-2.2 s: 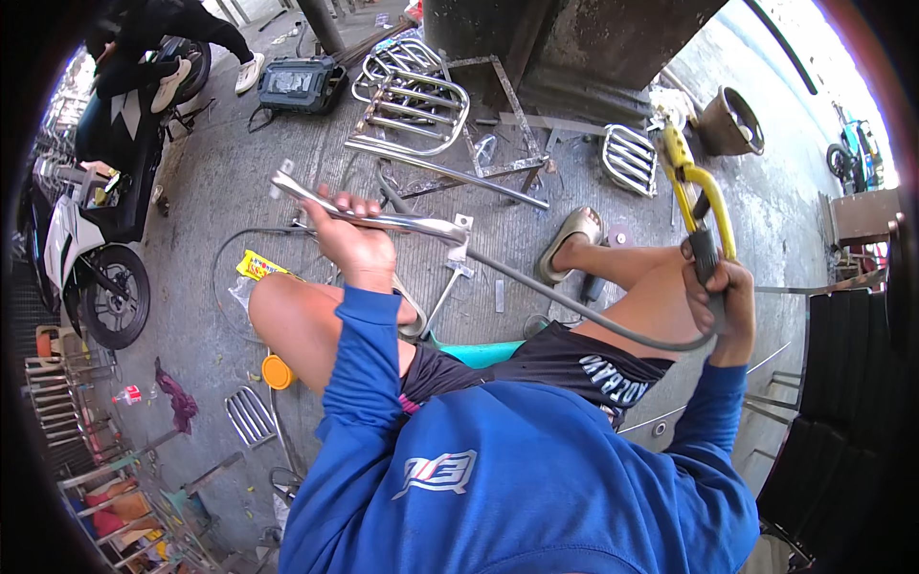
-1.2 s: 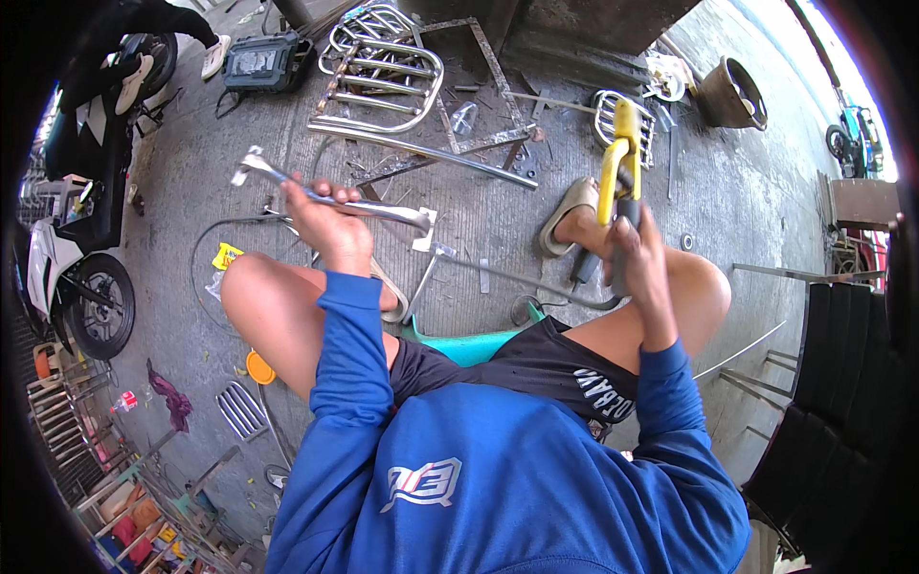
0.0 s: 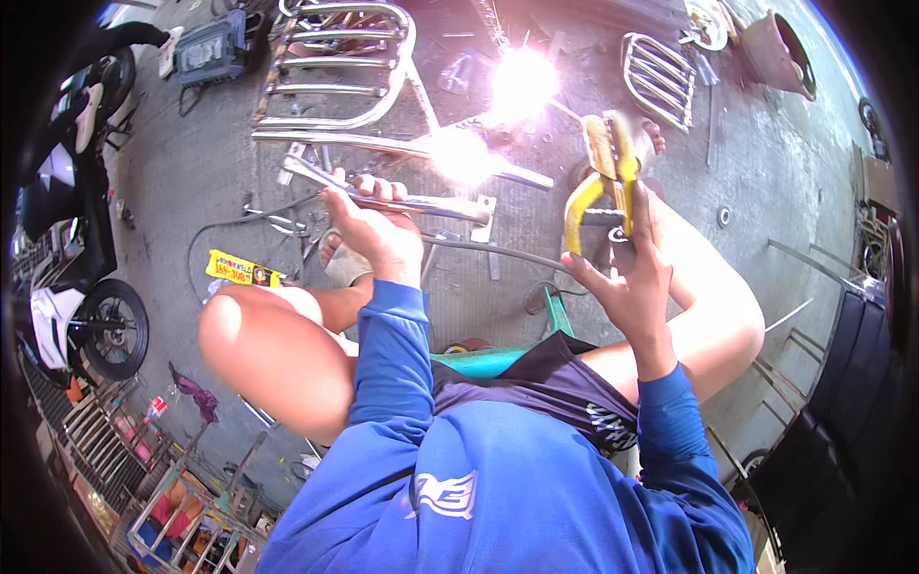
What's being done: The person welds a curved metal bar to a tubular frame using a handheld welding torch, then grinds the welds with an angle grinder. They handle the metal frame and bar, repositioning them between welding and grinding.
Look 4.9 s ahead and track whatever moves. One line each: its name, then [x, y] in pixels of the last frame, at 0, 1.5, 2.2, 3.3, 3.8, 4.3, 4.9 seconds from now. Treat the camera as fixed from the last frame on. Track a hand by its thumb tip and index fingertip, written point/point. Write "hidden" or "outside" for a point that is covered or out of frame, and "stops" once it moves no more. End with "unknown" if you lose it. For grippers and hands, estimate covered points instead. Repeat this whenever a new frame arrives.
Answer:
yellow welding electrode holder: [610, 194] [620, 202] [679, 259] [661, 270] [646, 272] stops
right hand: [570, 262]/[641, 180] [578, 266]/[646, 188] [626, 337]/[702, 247] [628, 352]/[675, 256] [621, 356]/[672, 257] stops

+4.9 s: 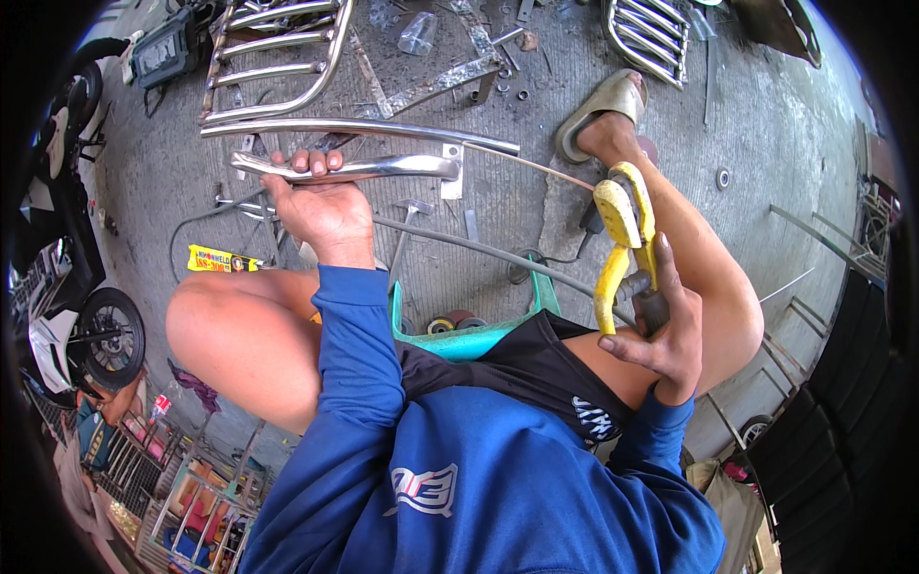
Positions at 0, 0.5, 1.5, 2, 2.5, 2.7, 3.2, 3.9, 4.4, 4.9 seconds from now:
yellow welding electrode holder: [632, 248] [636, 201] [629, 242] [625, 243] [621, 243] [651, 237] [652, 235] [521, 126] [504, 76] [585, 100]
right hand: [600, 345]/[660, 230] [587, 291]/[665, 193] [597, 345]/[656, 226] [597, 346]/[651, 226] [597, 345]/[652, 227] [609, 339]/[674, 224] [608, 334]/[676, 223] [497, 285]/[558, 111] [471, 224]/[546, 62] [539, 246]/[619, 85]

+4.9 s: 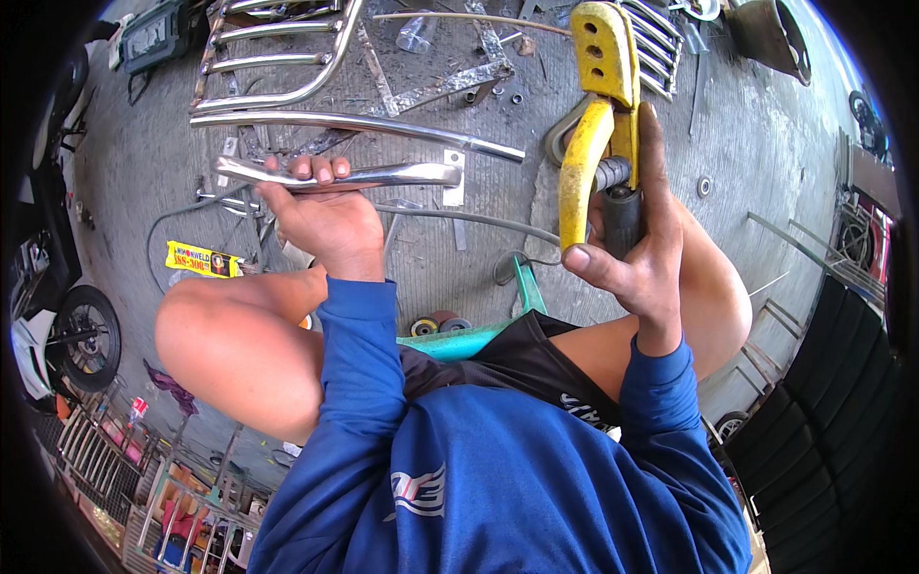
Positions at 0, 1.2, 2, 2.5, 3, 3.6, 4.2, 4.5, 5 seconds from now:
yellow welding electrode holder: [609, 122] [642, 202] [647, 214] [646, 217] [652, 213] [627, 176] [636, 183] [647, 220] [635, 228]
right hand: [560, 258]/[636, 108] [599, 314]/[670, 184] [609, 322]/[670, 194] [611, 321]/[671, 199] [613, 308]/[678, 196] [580, 264]/[656, 170] [596, 274]/[664, 176] [618, 325]/[670, 206] [614, 330]/[661, 214]

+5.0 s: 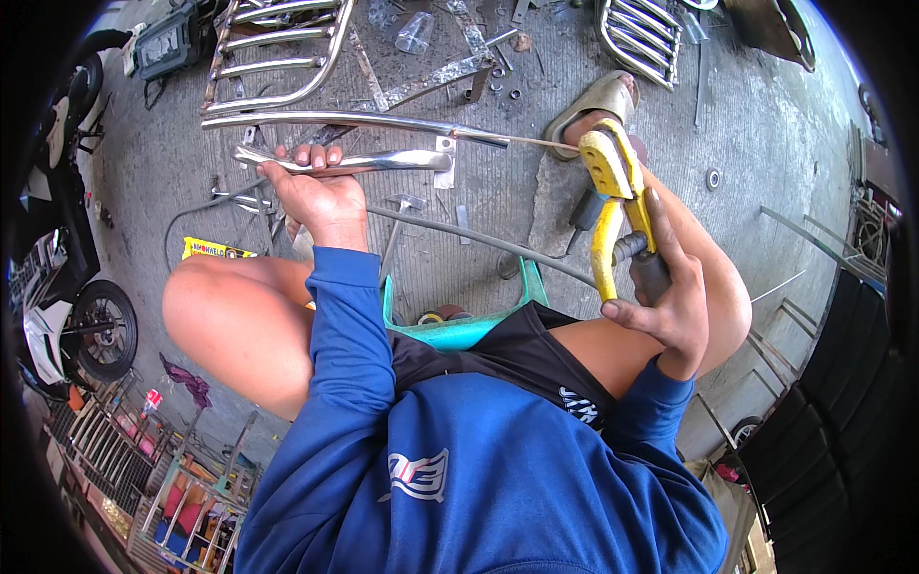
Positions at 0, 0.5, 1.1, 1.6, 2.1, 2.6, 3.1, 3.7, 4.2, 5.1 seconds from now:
yellow welding electrode holder: [619, 205] [615, 202] [612, 202] [635, 190] [634, 190] [556, 107] [430, 33] [340, 81] [311, 130] [329, 119]
curved steel bar with end tabs: [342, 166] [342, 166] [342, 165] [343, 164] [343, 167] [334, 168] [330, 178] [321, 178] [293, 159] [309, 116]
left hand: [257, 172]/[287, 154] [257, 173]/[288, 155] [258, 169]/[287, 152] [259, 171]/[286, 152] [265, 168]/[290, 150] [269, 167]/[292, 150] [266, 172]/[292, 157] [271, 167]/[295, 154] [288, 156]/[312, 147] [333, 131]/[332, 121]
right hand: [601, 312]/[647, 192] [598, 310]/[643, 187] [597, 306]/[638, 190] [607, 299]/[663, 181] [606, 291]/[664, 175] [534, 274]/[596, 97] [433, 166]/[493, 4] [366, 225]/[386, 37] [357, 240]/[337, 89] [379, 227]/[337, 80]

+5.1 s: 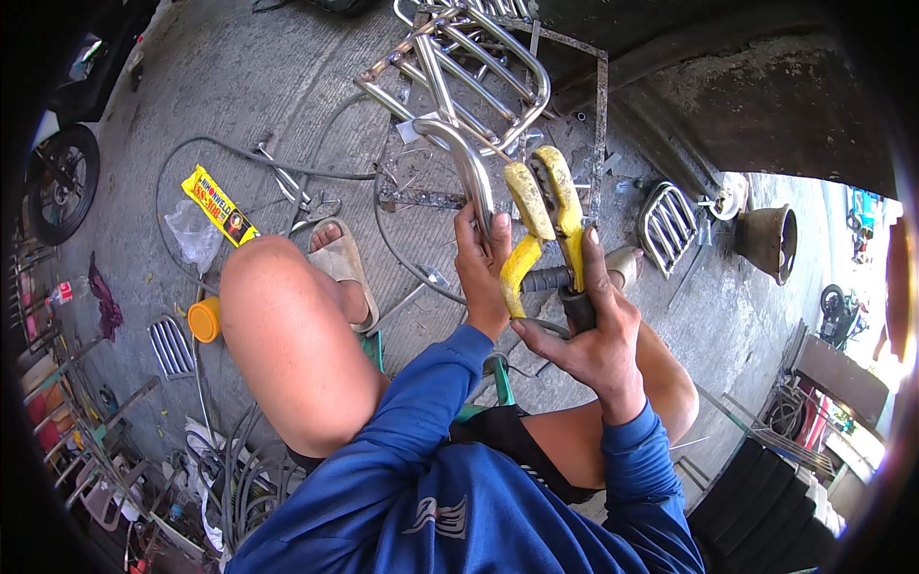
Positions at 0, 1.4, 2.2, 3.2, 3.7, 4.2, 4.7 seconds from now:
yellow welding electrode holder: [549, 234] [569, 221] [551, 221] [673, 191] [576, 144] [609, 168] [599, 173]
curved steel bar with end tabs: [478, 187] [482, 184] [482, 186] [459, 203] [342, 213] [248, 159] [233, 169]
straight steel tube: [445, 108] [445, 108] [445, 108] [474, 179] [398, 169] [321, 79] [298, 108]
left hand: [501, 221]/[485, 201] [504, 216]/[488, 202] [508, 222]/[489, 203] [475, 212]/[472, 205] [309, 150]/[336, 139] [198, 88]/[248, 63] [176, 102]/[219, 84]
right hand: [523, 327]/[590, 225] [525, 319]/[608, 212] [522, 315]/[592, 208] [644, 245]/[662, 211] [573, 170]/[582, 146] [582, 192]/[605, 177] [576, 201]/[598, 186]

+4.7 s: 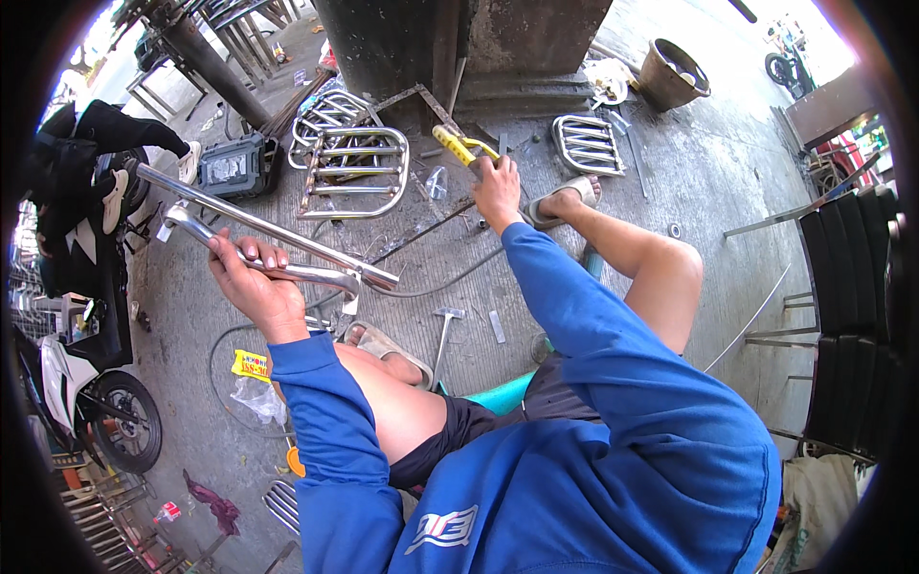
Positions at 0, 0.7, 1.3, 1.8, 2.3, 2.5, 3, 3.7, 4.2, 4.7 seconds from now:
curved steel bar with end tabs: [251, 264] [254, 259] [262, 261] [273, 253] [330, 208] stops
straight steel tube: [267, 228] [274, 228] [279, 220] [284, 200] [347, 150] [348, 146] [378, 158] [387, 154] [405, 179] [407, 174]
left hand: [212, 240]/[226, 232] [213, 238]/[226, 230] [208, 242]/[225, 226] [228, 236]/[248, 217] [309, 193]/[331, 188] [313, 189]/[336, 184] [313, 178]/[342, 179] [311, 171]/[345, 181] [294, 167]/[333, 177] [299, 165]/[337, 178]
right hand: [480, 183]/[482, 161] [469, 192]/[478, 166] [568, 378]/[584, 364] [521, 211]/[531, 200] [351, 160]/[350, 169] [357, 157]/[356, 166] [362, 143]/[363, 165] [368, 138]/[370, 158] stops

